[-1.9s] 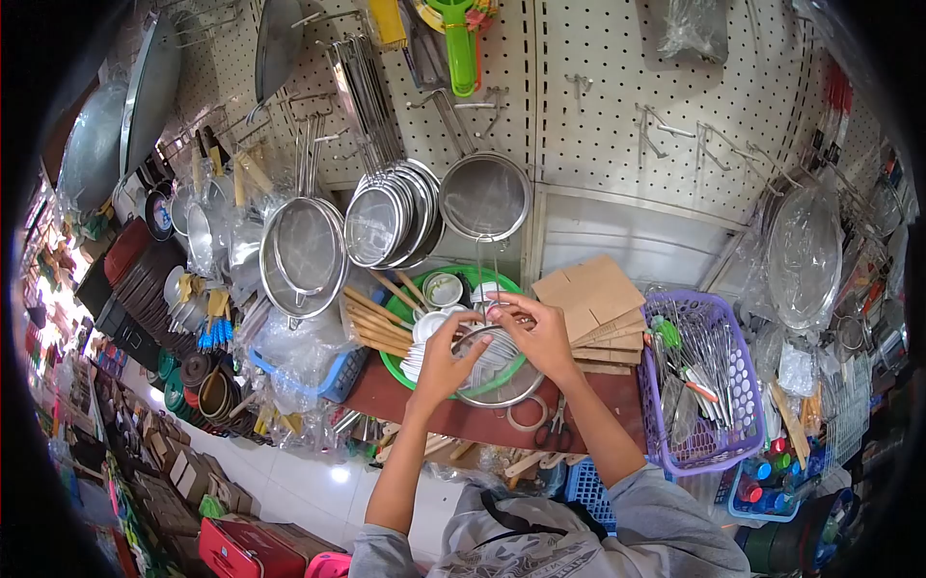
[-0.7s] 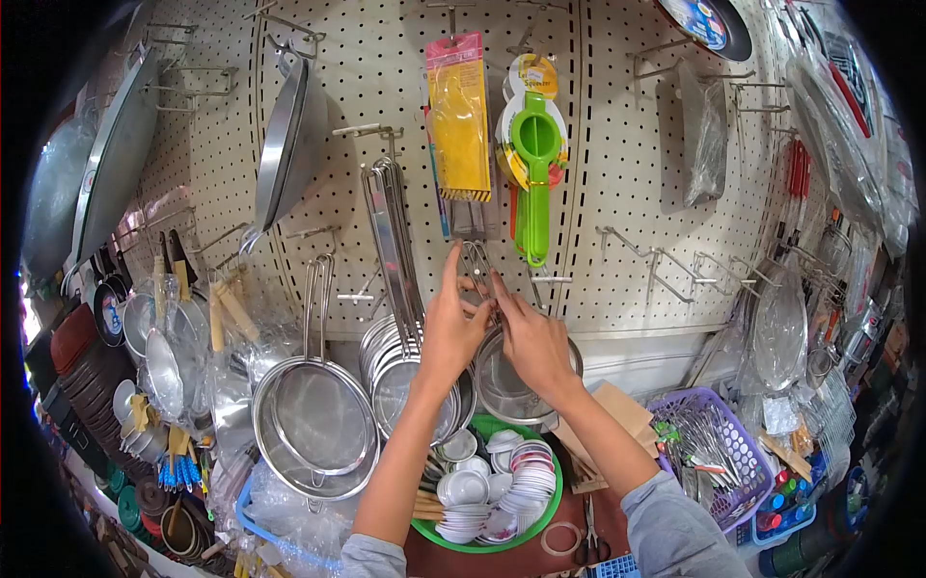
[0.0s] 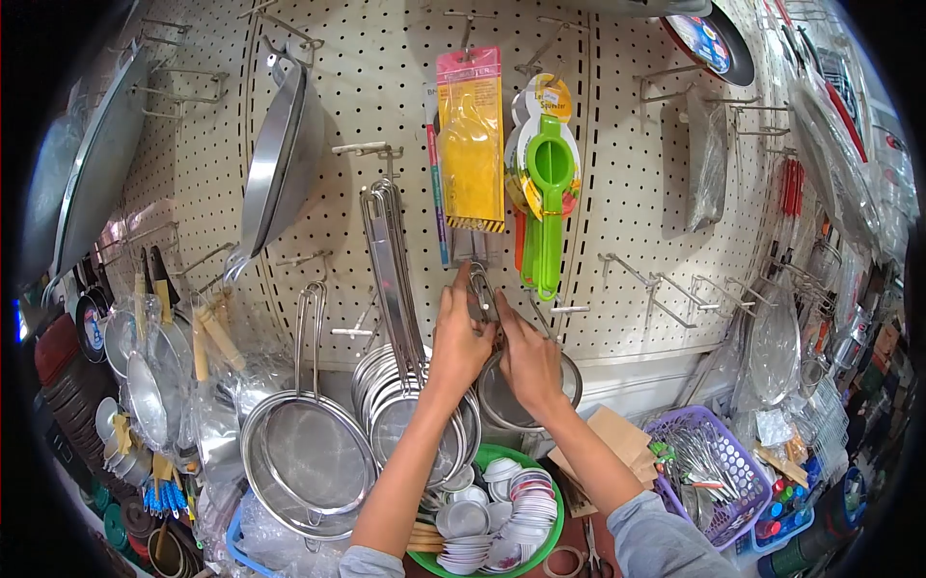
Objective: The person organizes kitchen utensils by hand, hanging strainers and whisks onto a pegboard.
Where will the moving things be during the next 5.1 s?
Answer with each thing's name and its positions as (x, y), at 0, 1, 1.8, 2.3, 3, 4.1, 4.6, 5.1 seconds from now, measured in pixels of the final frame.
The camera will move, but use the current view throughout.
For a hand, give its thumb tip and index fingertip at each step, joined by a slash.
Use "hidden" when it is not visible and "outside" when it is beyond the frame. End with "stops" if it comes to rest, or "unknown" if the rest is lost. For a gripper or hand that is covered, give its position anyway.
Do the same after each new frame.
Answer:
large steel mesh strainer: (702, 506) (702, 506) (702, 506) (697, 505) (691, 503) (723, 482) (720, 482) (653, 516)
left hand: (489, 326)/(464, 260) (491, 334)/(466, 271) (610, 457)/(608, 436) (691, 491)/(688, 481) (692, 519)/(700, 505) (716, 493)/(723, 484) (701, 468)/(696, 461) (645, 516)/(643, 492)
right hand: (511, 351)/(502, 292) (504, 335)/(499, 290) (593, 475)/(588, 447) (687, 505)/(685, 489) (701, 537)/(694, 503) (728, 485)/(725, 473) (737, 459)/(733, 450) (676, 494)/(667, 482)

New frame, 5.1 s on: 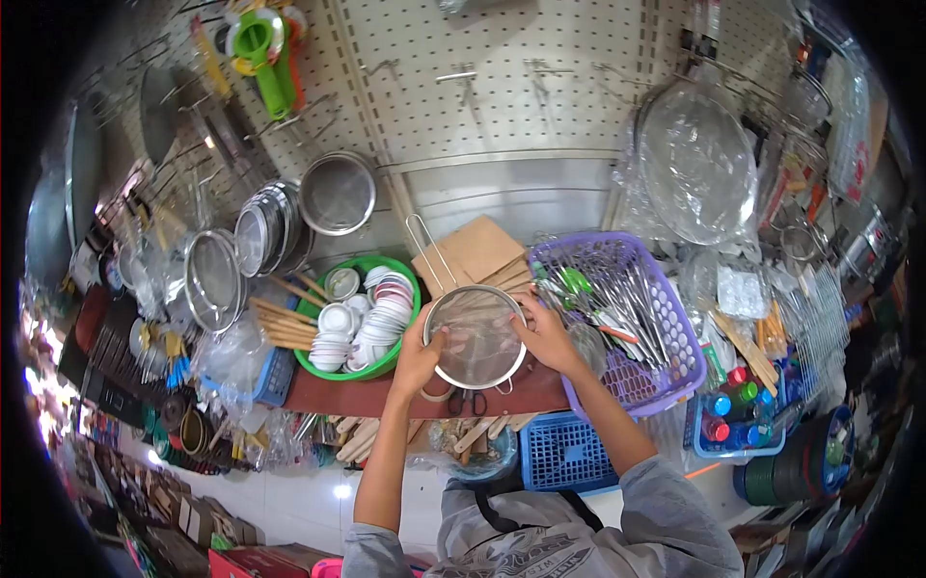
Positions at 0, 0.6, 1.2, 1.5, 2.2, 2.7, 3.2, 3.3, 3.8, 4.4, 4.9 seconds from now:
large steel mesh strainer: (476, 337) (377, 370) (350, 338) (306, 270) (305, 205) (318, 190) (322, 194) (321, 198) (326, 200) (335, 195) (335, 195)
left hand: (445, 329)/(445, 298) (356, 356)/(353, 342) (330, 325)/(328, 311) (289, 247)/(268, 217) (280, 169)/(251, 136) (287, 155)/(264, 120) (291, 157)/(270, 120) (292, 160)/(271, 121) (294, 164)/(267, 121) (318, 209)/(316, 186) (442, 291)/(441, 281)
right hand: (509, 317)/(503, 300) (389, 337)/(381, 320) (328, 292)/(321, 278) (292, 232)/(282, 206) (289, 169)/(277, 139) (304, 159)/(292, 118) (302, 152)/(293, 117) (304, 157)/(299, 122) (310, 162)/(295, 124) (344, 229)/(335, 193) (455, 313)/(449, 288)

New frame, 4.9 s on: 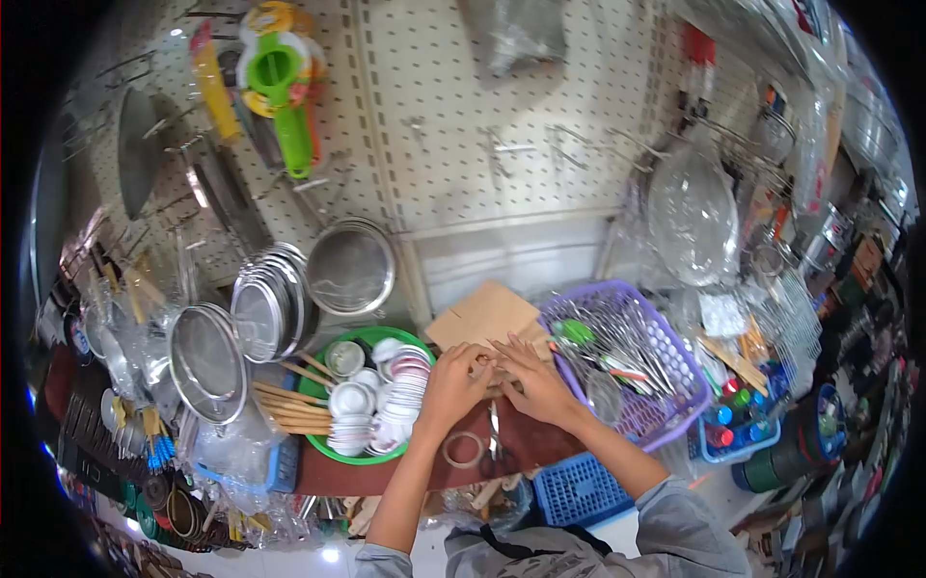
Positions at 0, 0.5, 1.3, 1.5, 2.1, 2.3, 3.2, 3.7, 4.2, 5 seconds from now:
large steel mesh strainer: (603, 396) (602, 395) (599, 394) (602, 383) (621, 367) (626, 370) (478, 455) (435, 475) (384, 407) (341, 277)
left hand: (493, 366)/(489, 356) (582, 402)/(582, 391) (592, 409)/(589, 382) (591, 409)/(586, 380) (592, 408)/(581, 373) (594, 407)/(569, 367) (456, 451)/(447, 435) (409, 472)/(403, 458) (334, 361)/(306, 324) (284, 224)/(255, 191)
right hand: (503, 385)/(492, 361) (599, 404)/(588, 390) (596, 419)/(597, 369) (607, 397)/(605, 366) (637, 373)/(628, 360) (647, 368)/(640, 354) (498, 428)/(482, 411) (400, 418)/(383, 396) (345, 345)/(329, 313) (296, 226)/(279, 182)

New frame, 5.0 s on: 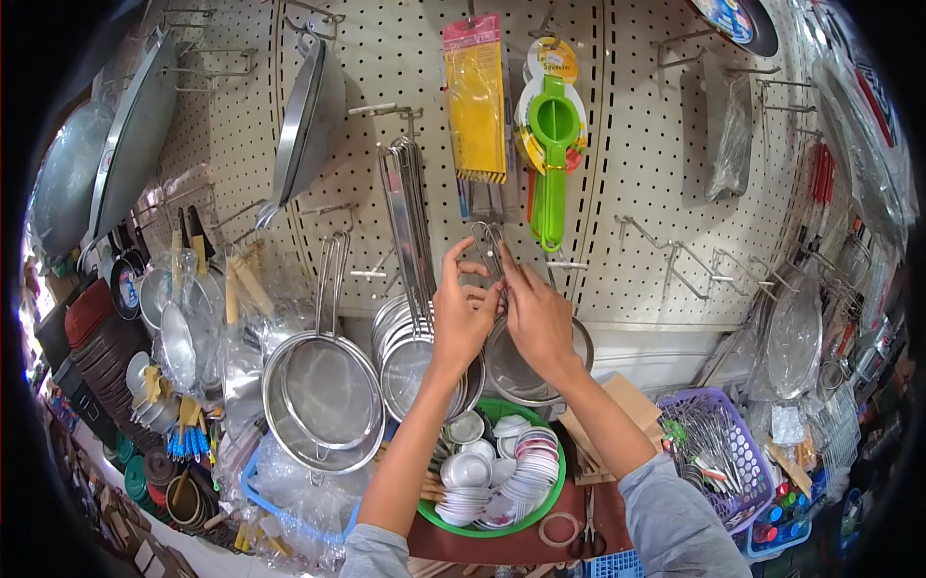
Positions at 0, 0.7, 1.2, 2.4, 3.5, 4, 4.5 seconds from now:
left hand: (498, 290)/(469, 240) (498, 274)/(476, 229) (499, 286)/(480, 239) (637, 451)/(633, 443) (700, 479)/(702, 472) stops
right hand: (508, 295)/(504, 243) (506, 273)/(509, 230) (511, 295)/(510, 240) (638, 468)/(643, 435) (697, 472)/(692, 459) (694, 473)/(691, 468) (718, 456)/(720, 449)

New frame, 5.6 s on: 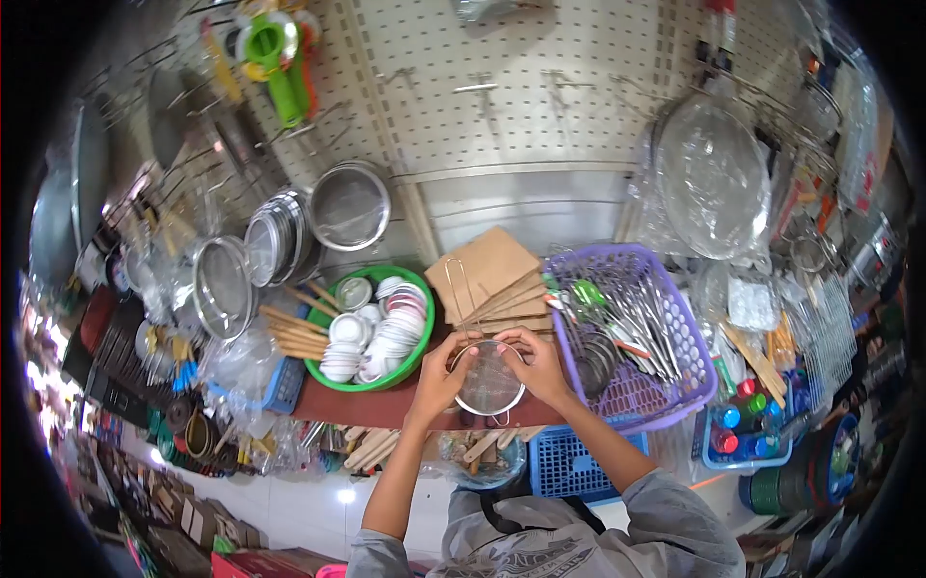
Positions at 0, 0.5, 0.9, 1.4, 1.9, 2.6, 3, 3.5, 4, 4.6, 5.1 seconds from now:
small steel mesh strainer: (489, 379) (435, 372) (415, 316) (386, 242) (406, 220) (422, 185) (415, 192) (405, 202) stops
left hand: (476, 352)/(478, 336) (408, 355)/(407, 338) (370, 270)/(353, 236) (328, 186)/(306, 155) (343, 166)/(325, 140) (352, 156)/(348, 147) (355, 156)/(352, 145) (352, 167)/(346, 151) (411, 242)/(416, 239) (563, 345)/(566, 344) (592, 353)/(595, 344)
right hand: (497, 351)/(495, 338) (393, 313)/(387, 281) (374, 254)/(369, 223) (330, 176)/(325, 150) (348, 153)/(341, 131) (365, 144)/(350, 130) (370, 146)/(356, 129) (362, 153)/(357, 132) (422, 245)/(415, 217) (582, 349)/(583, 334) (609, 352)/(605, 337)

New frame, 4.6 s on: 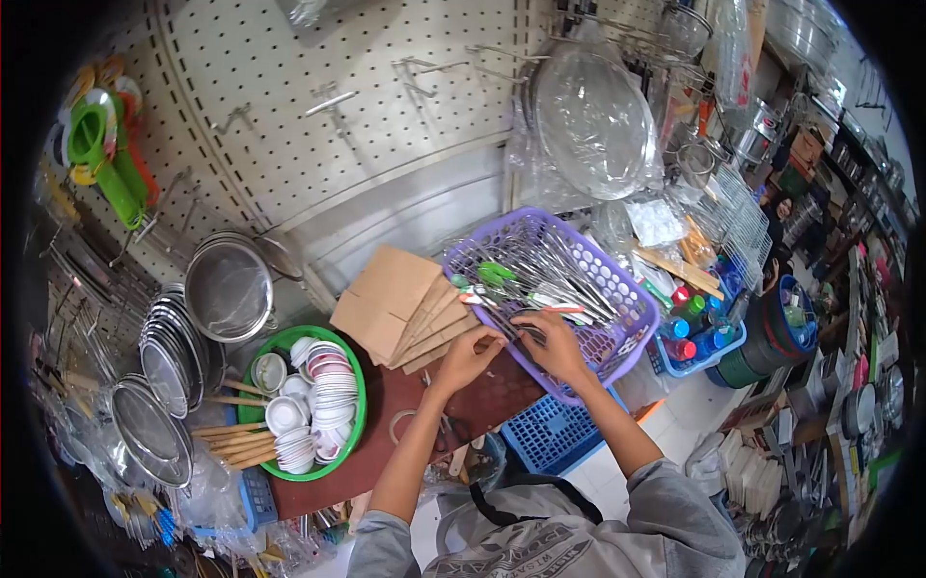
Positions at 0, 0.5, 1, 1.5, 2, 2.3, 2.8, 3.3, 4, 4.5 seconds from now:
small steel mesh strainer: hidden hidden hidden (549, 300) (546, 322) (500, 365) (390, 432) (299, 388) (248, 298) (260, 267)
left hand: (503, 340)/(504, 337) (530, 332)/(529, 323) (534, 338)/(527, 320) (532, 338)/(527, 320) (517, 323)/(500, 307) (474, 359)/(457, 331) (358, 419)/(346, 402) (262, 369)/(207, 341) (208, 259)/(166, 234) (223, 247)/(183, 222)
right hand: (522, 335)/(516, 320) (543, 322)/(534, 310) (537, 319)/(531, 310) (548, 297)/(545, 288) (551, 297)/(545, 289) (502, 335)/(495, 328) (372, 402)/(355, 380) (261, 354)/(236, 321) (218, 266)/(201, 241) (233, 244)/(208, 219)

